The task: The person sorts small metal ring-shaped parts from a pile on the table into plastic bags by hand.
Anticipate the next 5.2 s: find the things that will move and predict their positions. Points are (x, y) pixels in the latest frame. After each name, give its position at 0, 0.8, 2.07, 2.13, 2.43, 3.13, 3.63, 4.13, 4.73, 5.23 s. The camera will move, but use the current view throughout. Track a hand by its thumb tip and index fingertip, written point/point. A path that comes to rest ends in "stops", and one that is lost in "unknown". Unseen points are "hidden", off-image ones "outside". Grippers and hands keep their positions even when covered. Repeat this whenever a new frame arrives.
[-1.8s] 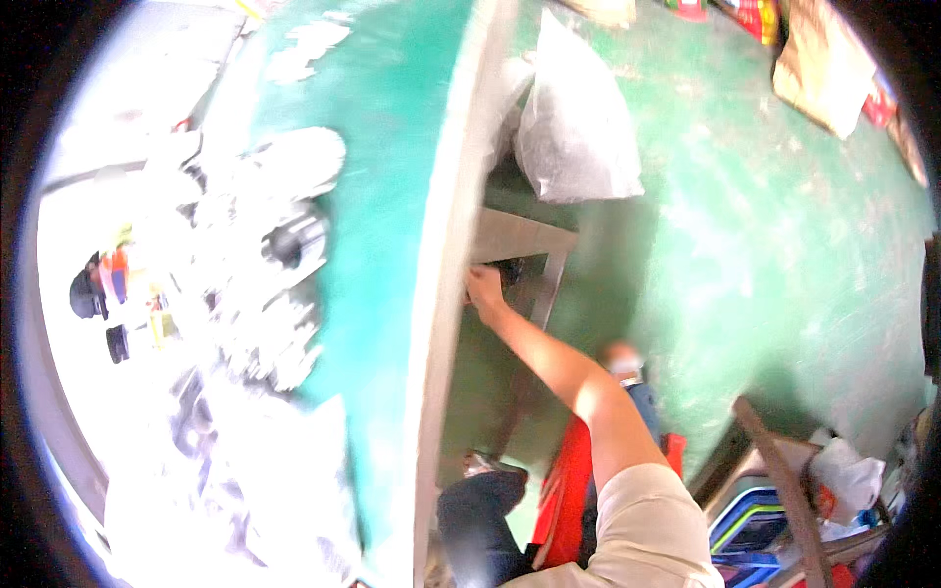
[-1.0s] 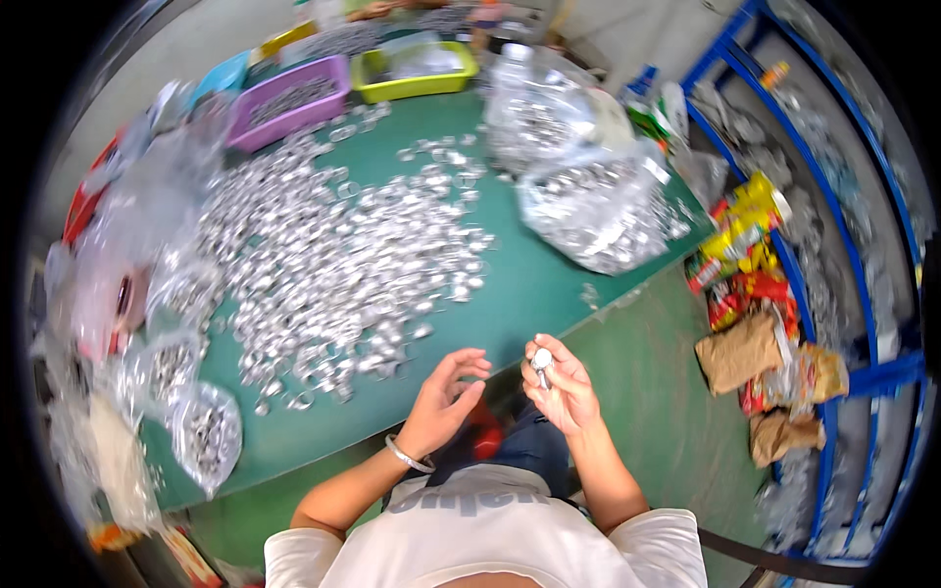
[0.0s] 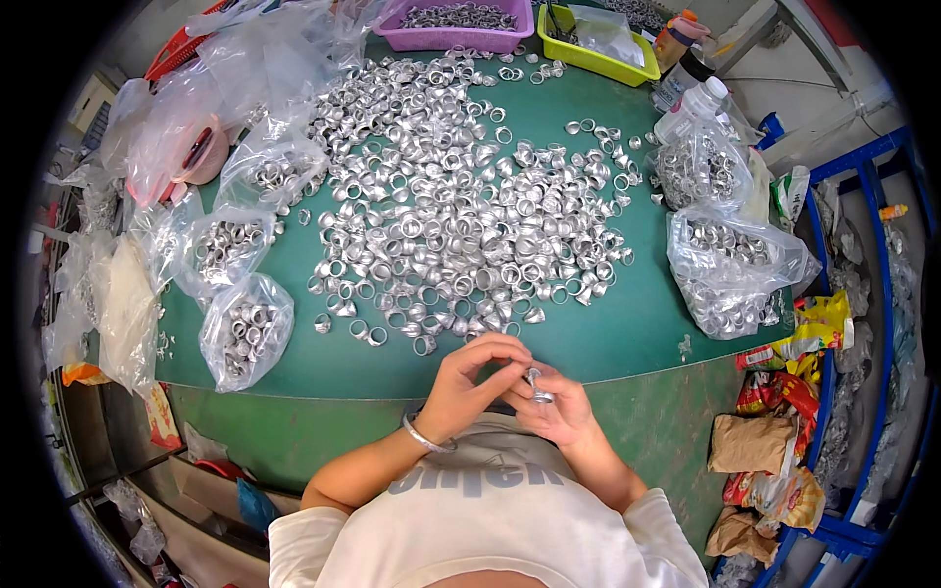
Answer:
handful of silver metal rings: (538, 387) (607, 337) (609, 365) (615, 359) (616, 282) (634, 308) (649, 288) (625, 291) (644, 272) (624, 240)
handful of silver metal rings: hidden (545, 341) (572, 342) (568, 340) (564, 328) (556, 302) (550, 285) (570, 287) (563, 313) (545, 281)
left hand: (514, 368)/(523, 354) (547, 342)/(559, 333) (578, 351)/(580, 335) (562, 337)/(575, 327) (571, 289)/(573, 281) (581, 279)/(581, 282) (571, 292)/(563, 286) (583, 300)/(585, 267) (568, 294)/(587, 300) (570, 275)/(577, 277)
right hand: (547, 366)/(525, 371) (612, 321)/(598, 314) (578, 375)/(583, 325) (590, 362)/(593, 328) (604, 278)/(613, 276) (622, 304)/(621, 293) (629, 281)/(637, 265) (621, 281)/(614, 259) (635, 273)/(639, 256) (623, 245)/(623, 237)

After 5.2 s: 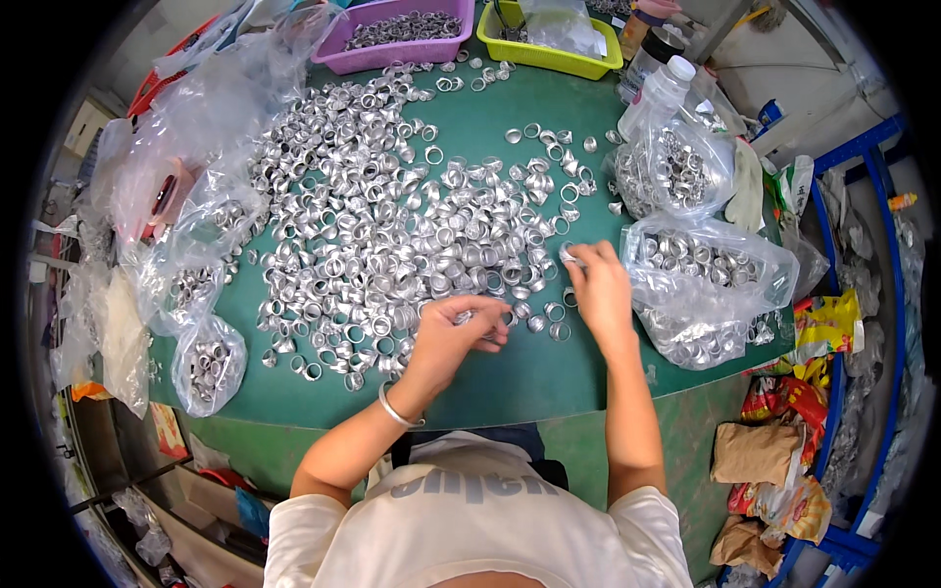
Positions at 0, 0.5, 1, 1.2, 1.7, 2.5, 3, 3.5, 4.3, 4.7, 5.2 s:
clear plastic bag of metal rings: (704, 288) (704, 288) (704, 288) (704, 288) (704, 288) (704, 288) (704, 288) (704, 288) (704, 288) (696, 288) (751, 298)
handful of silver metal rings: (572, 259) (580, 263) (582, 258) (553, 259) (546, 265) (568, 278) (583, 288) (593, 317) hidden hidden hidden
handful of silver metal rings: (465, 316) (477, 303) (490, 291) (490, 336) (488, 344) (497, 326) (503, 315) (525, 324) hidden hidden hidden
left hand: (492, 309)/(502, 310) (510, 250)/(510, 248) (489, 260)/(515, 258) (493, 300)/(513, 313) (491, 315)/(508, 314) (505, 281)/(511, 262) (509, 288)/(523, 282) (513, 293)/(552, 292) (711, 228)/(707, 235) (635, 256)/(619, 246) (715, 229)/(724, 224)
right hand: (570, 265)/(570, 255) (558, 263)/(560, 250) (557, 259)/(563, 254) (545, 262)/(556, 249) (538, 271)/(545, 256) (534, 266)/(545, 255) (576, 273)/(561, 261) (605, 301)/(581, 292) (718, 282)/(731, 274) (703, 264)/(728, 259) (734, 336)/(739, 321)

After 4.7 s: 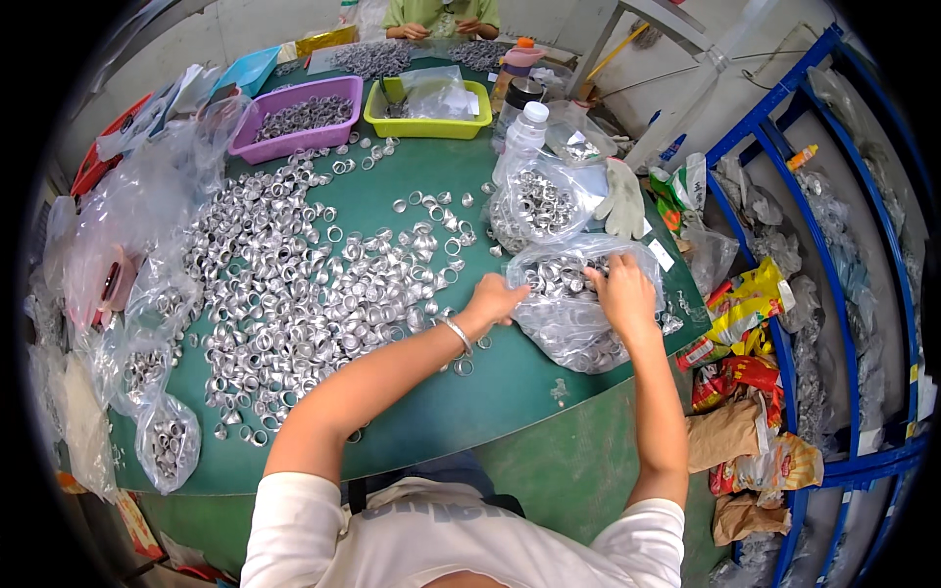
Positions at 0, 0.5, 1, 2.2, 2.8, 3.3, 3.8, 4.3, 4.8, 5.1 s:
clear plastic bag of metal rings: (581, 300) (621, 290) (634, 285) (610, 296) (600, 295) stops
single silver metal ring: hidden hidden hidden hidden hidden (606, 297) (610, 320) hidden hidden hidden
left hand: (524, 288)/(510, 284) (575, 243)/(585, 236) (582, 237)/(582, 212) (556, 336)/(561, 328) (542, 317)/(560, 312) (524, 367)/(539, 358) (486, 450)/(505, 440) unknown
right hand: (585, 278)/(609, 267) (628, 331)/(627, 315) (635, 345)/(632, 335) (609, 357)/(614, 359) (579, 315)/(593, 309) (608, 312)/(611, 299) (602, 314)/(596, 307) (583, 330)/(581, 320) (435, 373)/(436, 367) (402, 365)/(409, 360)

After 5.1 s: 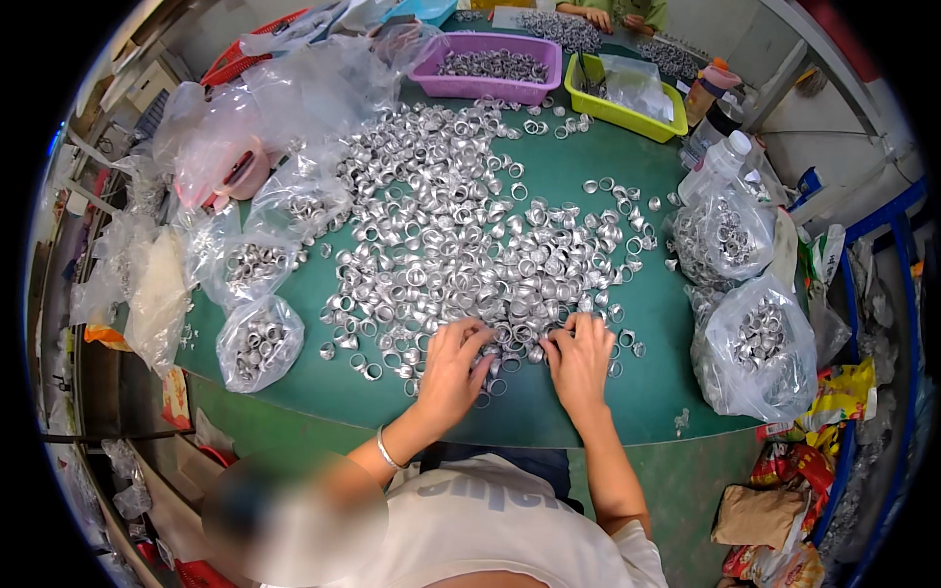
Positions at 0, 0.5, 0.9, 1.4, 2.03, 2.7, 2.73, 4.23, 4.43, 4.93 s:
handful of silver metal rings: hidden (575, 337) (584, 362) (623, 337) (615, 341) hidden hidden (630, 284) (630, 284) (637, 309)
handful of silver metal rings: hidden hidden hidden hidden hidden (543, 291) (546, 294) hidden hidden (562, 255)
left hand: (486, 359)/(490, 333) (498, 311)/(509, 298) (497, 336)/(507, 329) (500, 337)/(513, 308) (536, 333)/(552, 315) (525, 279)/(545, 276) (527, 281)/(549, 281) (569, 259)/(574, 248) (566, 250)/(574, 243) (562, 266)/(581, 252)
right hand: (549, 343)/(558, 340) (579, 348)/(582, 336) (580, 364)/(571, 350) (598, 339)/(608, 320) (605, 345)/(606, 338) (600, 299)/(612, 303) (597, 299)/(609, 304) (614, 282)/(625, 280) (622, 277)/(616, 287) (653, 291)/(635, 279)

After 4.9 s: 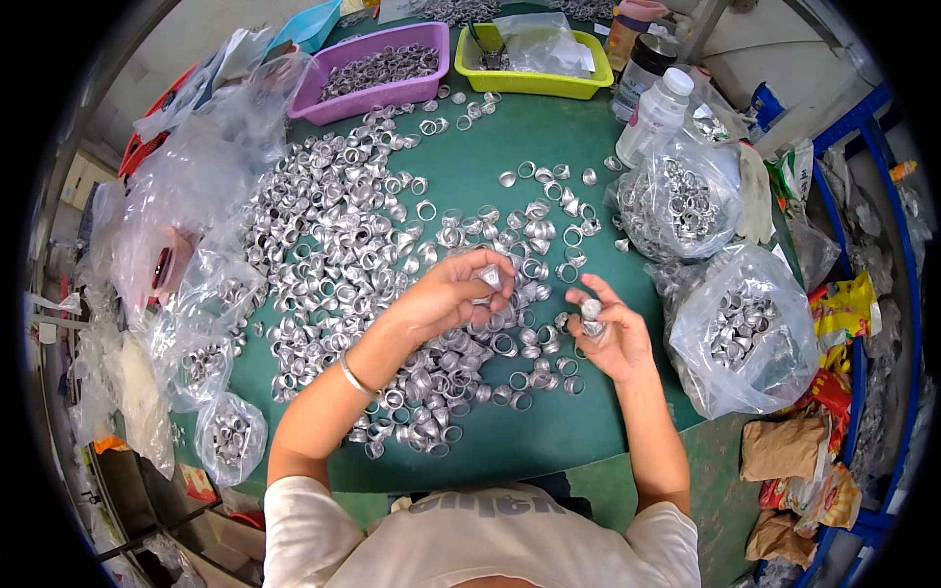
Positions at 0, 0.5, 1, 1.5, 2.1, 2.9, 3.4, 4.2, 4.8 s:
handful of silver metal rings: (591, 318) (596, 265) (611, 248) (607, 267) (624, 291) (602, 262) (582, 219) (586, 272) (590, 323)
handful of silver metal rings: (487, 282) (495, 247) (502, 216) (525, 223) (510, 225) (488, 227) (508, 201) (526, 235) (514, 301)
left hand: (490, 294)/(508, 273) (536, 258)/(547, 241) (510, 210)/(524, 204) (556, 239)/(558, 229) (539, 250)/(539, 233) (491, 201)/(517, 216) (519, 208)/(523, 200) (536, 246)/(539, 236) (522, 262)/(544, 287)
right hand: (606, 293)/(583, 283) (587, 266)/(587, 255) (592, 244)/(594, 226) (596, 258)/(599, 248) (630, 268)/(621, 245) (596, 227)/(591, 225) (591, 230)/(593, 222) (589, 234)/(573, 236) (603, 279)/(581, 277)

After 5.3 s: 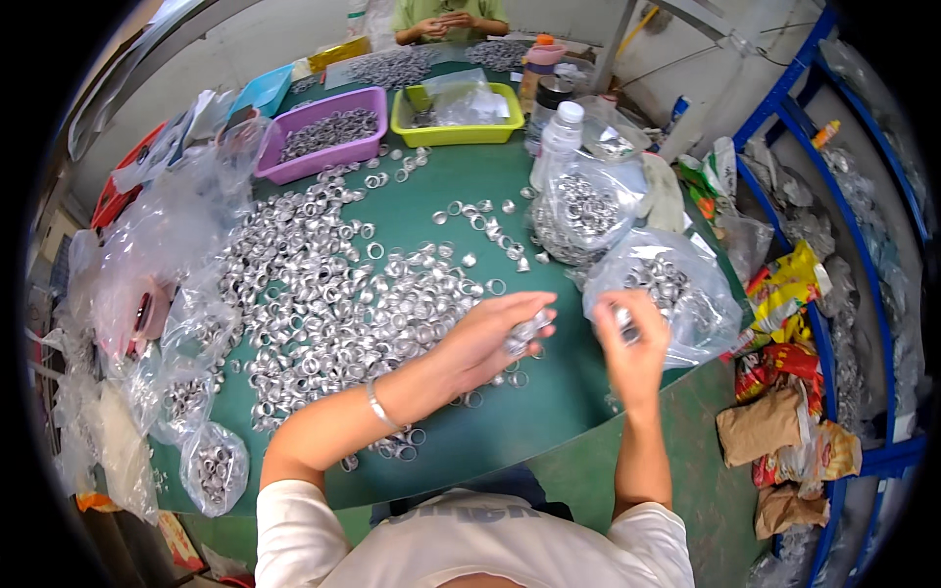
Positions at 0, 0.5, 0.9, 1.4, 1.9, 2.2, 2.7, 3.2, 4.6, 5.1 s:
handful of silver metal rings: hidden hidden hidden (461, 242) (490, 252) (509, 259) (463, 280) (480, 265) (484, 266) (473, 262)
handful of silver metal rings: hidden hidden hidden hidden (445, 238) (448, 267) (418, 241) (438, 239) (428, 271) (426, 257)
left hand: (539, 302)/(555, 300) (579, 282)/(596, 269) (421, 276)/(426, 253) (430, 260)/(424, 249) (444, 248)/(453, 237) (446, 270)/(450, 266) (438, 238)/(435, 239) (442, 244)/(444, 242) (423, 280)/(431, 270) (445, 258)/(445, 258)
right hand: (598, 308)/(604, 294) (689, 312)/(688, 294) (510, 326)/(506, 310) (460, 245)/(461, 247) (462, 271)/(478, 272) (504, 248)/(496, 242) (446, 286)/(463, 282) (471, 263)/(473, 268) (472, 260)/(467, 248) (482, 280)/(473, 275)

